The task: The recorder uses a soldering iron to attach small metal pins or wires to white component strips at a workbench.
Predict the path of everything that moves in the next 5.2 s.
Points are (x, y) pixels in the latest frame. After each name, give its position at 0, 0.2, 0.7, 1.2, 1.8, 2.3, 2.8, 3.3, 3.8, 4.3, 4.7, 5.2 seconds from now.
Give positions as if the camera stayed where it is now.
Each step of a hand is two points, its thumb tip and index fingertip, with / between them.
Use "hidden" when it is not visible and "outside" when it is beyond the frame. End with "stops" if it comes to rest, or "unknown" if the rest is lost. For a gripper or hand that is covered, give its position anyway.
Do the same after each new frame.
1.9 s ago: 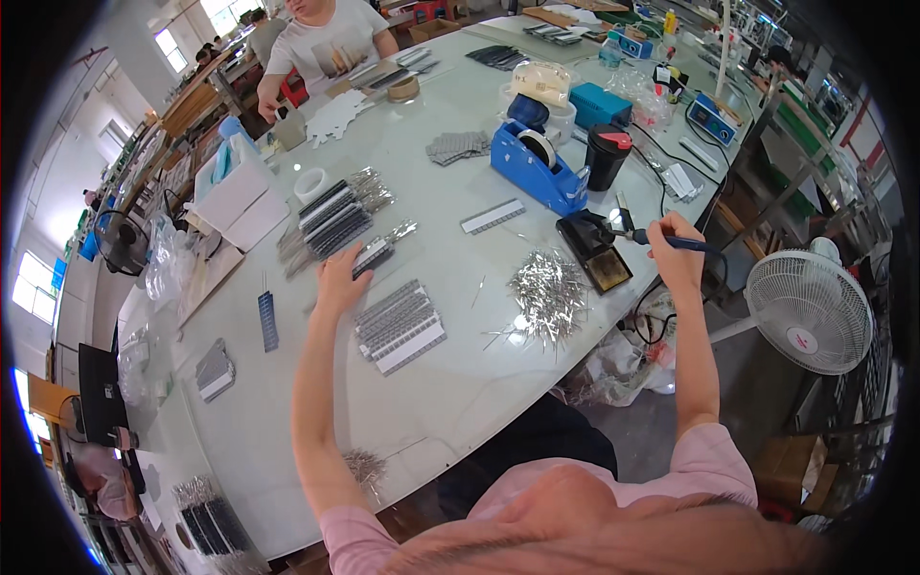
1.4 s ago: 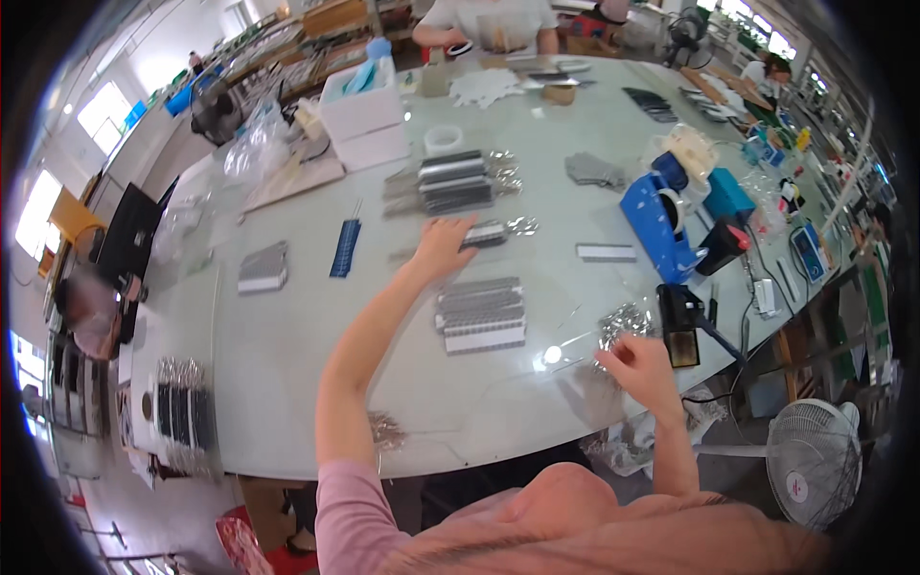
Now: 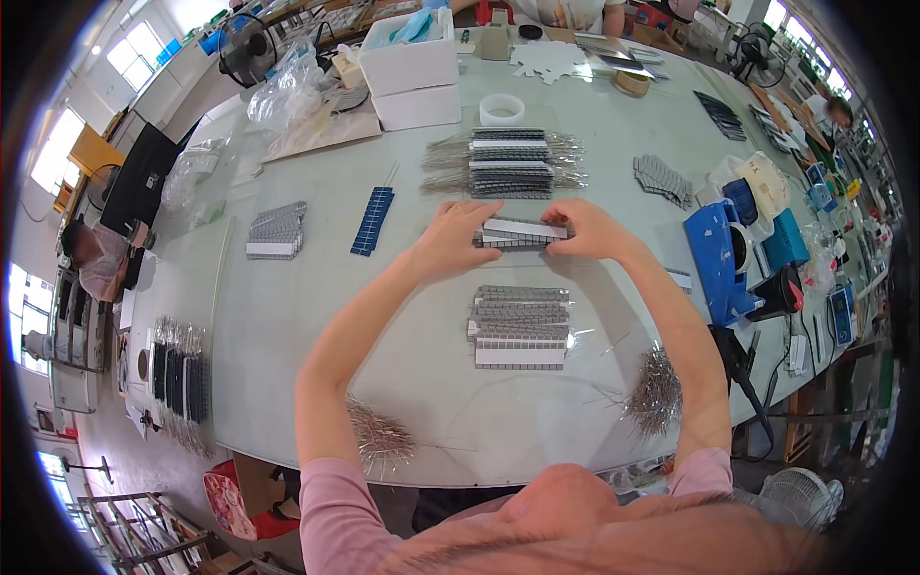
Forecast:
left hand: (496, 252)/(500, 202) (497, 252)/(497, 202) (496, 255)/(494, 189) (496, 253)/(497, 189) (497, 253)/(498, 190) (499, 253)/(493, 184) (498, 253)/(492, 181) (496, 253)/(492, 186) (498, 252)/(493, 184) (496, 252)/(497, 195) stops
right hand: (551, 250)/(549, 222) (541, 248)/(541, 221) (534, 239)/(534, 218) (528, 250)/(527, 222) (524, 252)/(527, 221) (529, 246)/(533, 216) (519, 248)/(519, 212) (516, 248)/(505, 214) (521, 235)/(510, 210) (522, 250)/(512, 223) (525, 250)/(515, 222) (509, 252)/(496, 219)

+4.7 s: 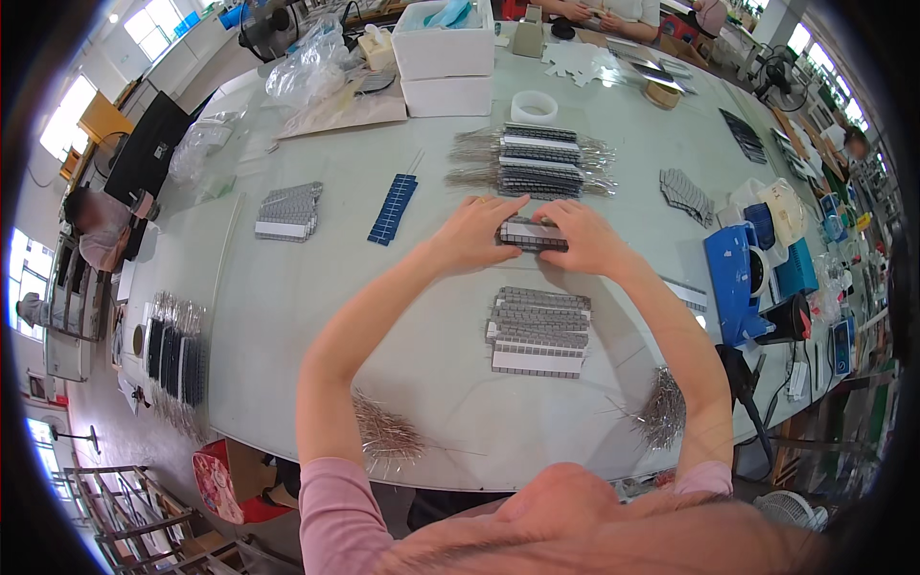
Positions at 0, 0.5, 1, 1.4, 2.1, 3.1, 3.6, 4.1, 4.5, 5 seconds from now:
bundle of wired strips: (530, 234) (525, 234) (524, 233) (523, 229) (528, 229) (541, 233) (545, 231) (543, 235) (551, 237) (552, 240)
left hand: (517, 255)/(525, 197) (512, 253)/(523, 195) (514, 254)/(523, 191) (512, 248)/(523, 191) (516, 251)/(523, 192) (515, 246)/(527, 210) (525, 251)/(532, 209) (530, 263)/(523, 221) (522, 251)/(519, 227) (527, 250)/(529, 223)
right hand: (547, 254)/(540, 223) (530, 253)/(520, 218) (532, 250)/(522, 223) (537, 242)/(530, 221) (547, 234)/(548, 232) (560, 259)/(552, 210) (561, 250)/(546, 208) (559, 248)/(543, 214) (580, 260)/(571, 212) (582, 266)/(576, 224)

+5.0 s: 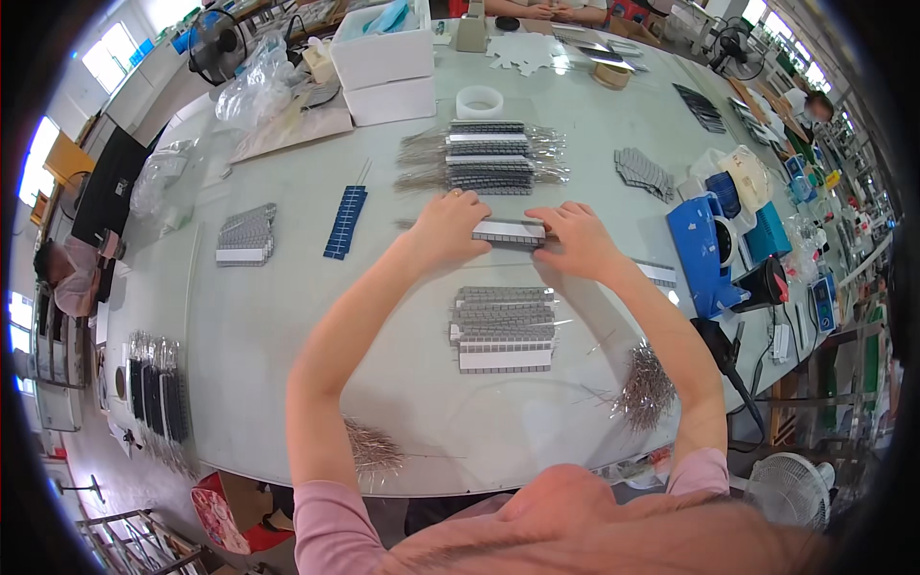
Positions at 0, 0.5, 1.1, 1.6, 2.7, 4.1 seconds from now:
bundle of wired strips: (507, 233) (502, 226) (495, 214) (495, 215) (495, 204) (492, 199)
left hand: (483, 246)/(483, 219) (480, 247)/(485, 209) (471, 235)/(456, 175) (466, 235)/(446, 175) (454, 232)/(434, 169) (456, 217)/(438, 200)
right hand: (541, 256)/(530, 214) (534, 241)/(513, 204) (533, 228)/(515, 192) (533, 229)/(524, 187) (535, 216)/(541, 183) (525, 215)/(540, 198)

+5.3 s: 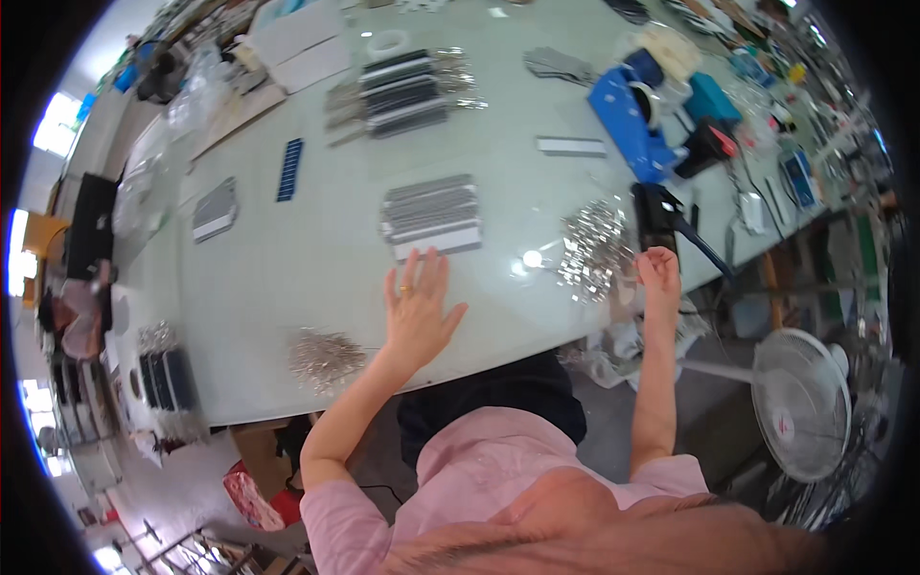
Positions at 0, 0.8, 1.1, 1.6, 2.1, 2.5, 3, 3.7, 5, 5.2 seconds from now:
blue-handled soldering iron: (687, 231) (703, 267) (686, 313) (570, 345) (564, 338) (561, 338) (559, 339) (551, 344) (497, 354) (479, 357)
white component strip: (438, 243) (447, 312) (445, 310) (451, 313) (455, 313) stops
left hand: (459, 306)/(441, 259) (544, 307)/(529, 266) (528, 338)/(523, 296) (474, 360)/(468, 321) (481, 353)/(477, 316) unknown
right hand: (640, 256)/(648, 247) (702, 258)/(709, 262) (692, 319)/(699, 301) (565, 349)/(575, 336) (560, 344)/(568, 334) (557, 349)/(567, 336) (556, 348)/(566, 336) (548, 354)/(558, 343) (509, 362)/(519, 349) (488, 368)/(498, 354)

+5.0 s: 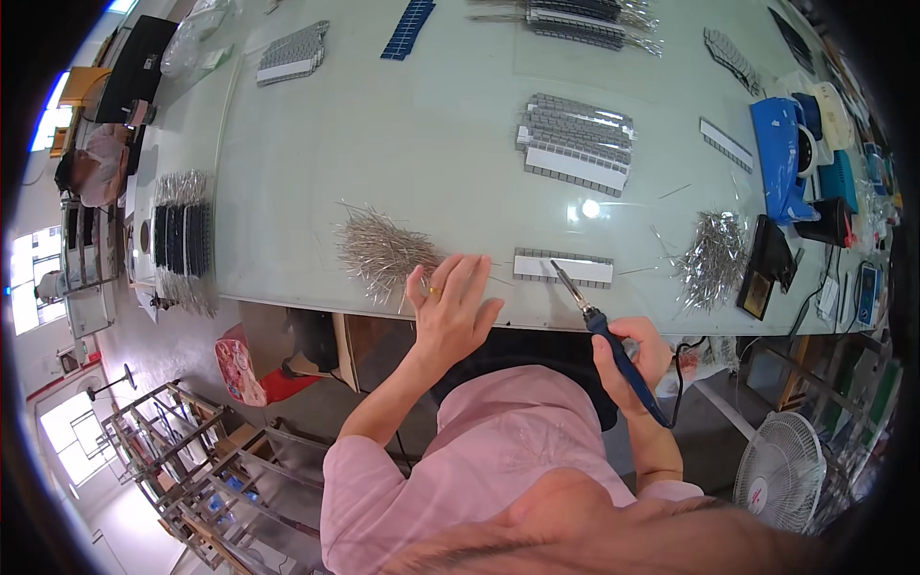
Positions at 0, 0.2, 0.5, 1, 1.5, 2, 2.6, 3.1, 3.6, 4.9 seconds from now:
blue-handled soldering iron: (602, 331) (585, 328) (568, 321) (562, 317) (604, 313) (654, 313) (656, 312) (682, 308) (698, 322) (683, 283)
white component strip: (563, 269) (563, 269) (563, 269) (563, 269) (563, 269) (562, 267) (562, 267) (571, 290) (578, 314) (582, 16)
left hand: (495, 298)/(482, 260) (499, 298)/(486, 259) (502, 298)/(493, 259) (500, 298)/(494, 261) (482, 310)/(479, 278) (571, 335)/(560, 271) (564, 332)/(562, 271) (559, 329)/(571, 292) (553, 329)/(575, 313) (571, 17)/(581, 9)
right hand: (598, 336)/(615, 328) (575, 334)/(595, 326) (558, 328)/(577, 317) (553, 322)/(568, 311) (596, 315)/(611, 305) (651, 317)/(664, 312) (651, 314)/(663, 309) (679, 304)/(688, 305) (692, 307)/(698, 306) (681, 280)/(688, 280)

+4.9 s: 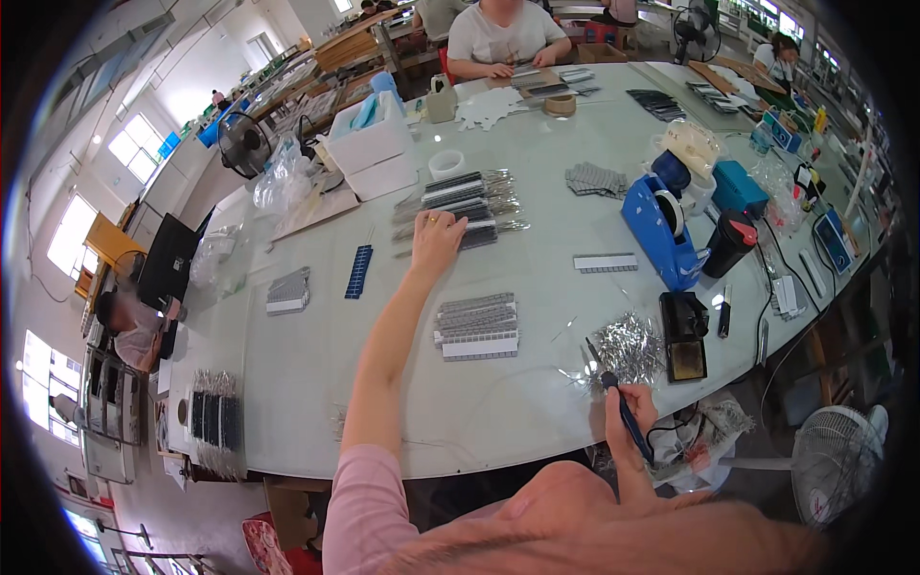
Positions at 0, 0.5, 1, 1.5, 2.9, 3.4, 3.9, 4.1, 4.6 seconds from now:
blue-handled soldering iron: (615, 394) (619, 396) (622, 395) (630, 395) (584, 459) (583, 459) (583, 461) (602, 458) (543, 464)
white component strip: (480, 348) (480, 348) (492, 418) (490, 425) (497, 429) stops
left hand: (461, 231)/(465, 221) (479, 339)/(483, 308) (498, 461)/(494, 421) (580, 441)/(575, 403) (503, 469)/(507, 435) (504, 471)/(507, 438) (499, 471)/(502, 440) (458, 472)/(455, 442) (459, 470)/(446, 441)
right hand: (612, 393)/(620, 389) (615, 395)/(625, 392) (619, 394)/(627, 390) (626, 390)/(635, 389) (579, 463)/(589, 456) (577, 464)/(586, 456) (575, 465)/(586, 460) (597, 462)/(608, 455) (541, 468)/(550, 460)

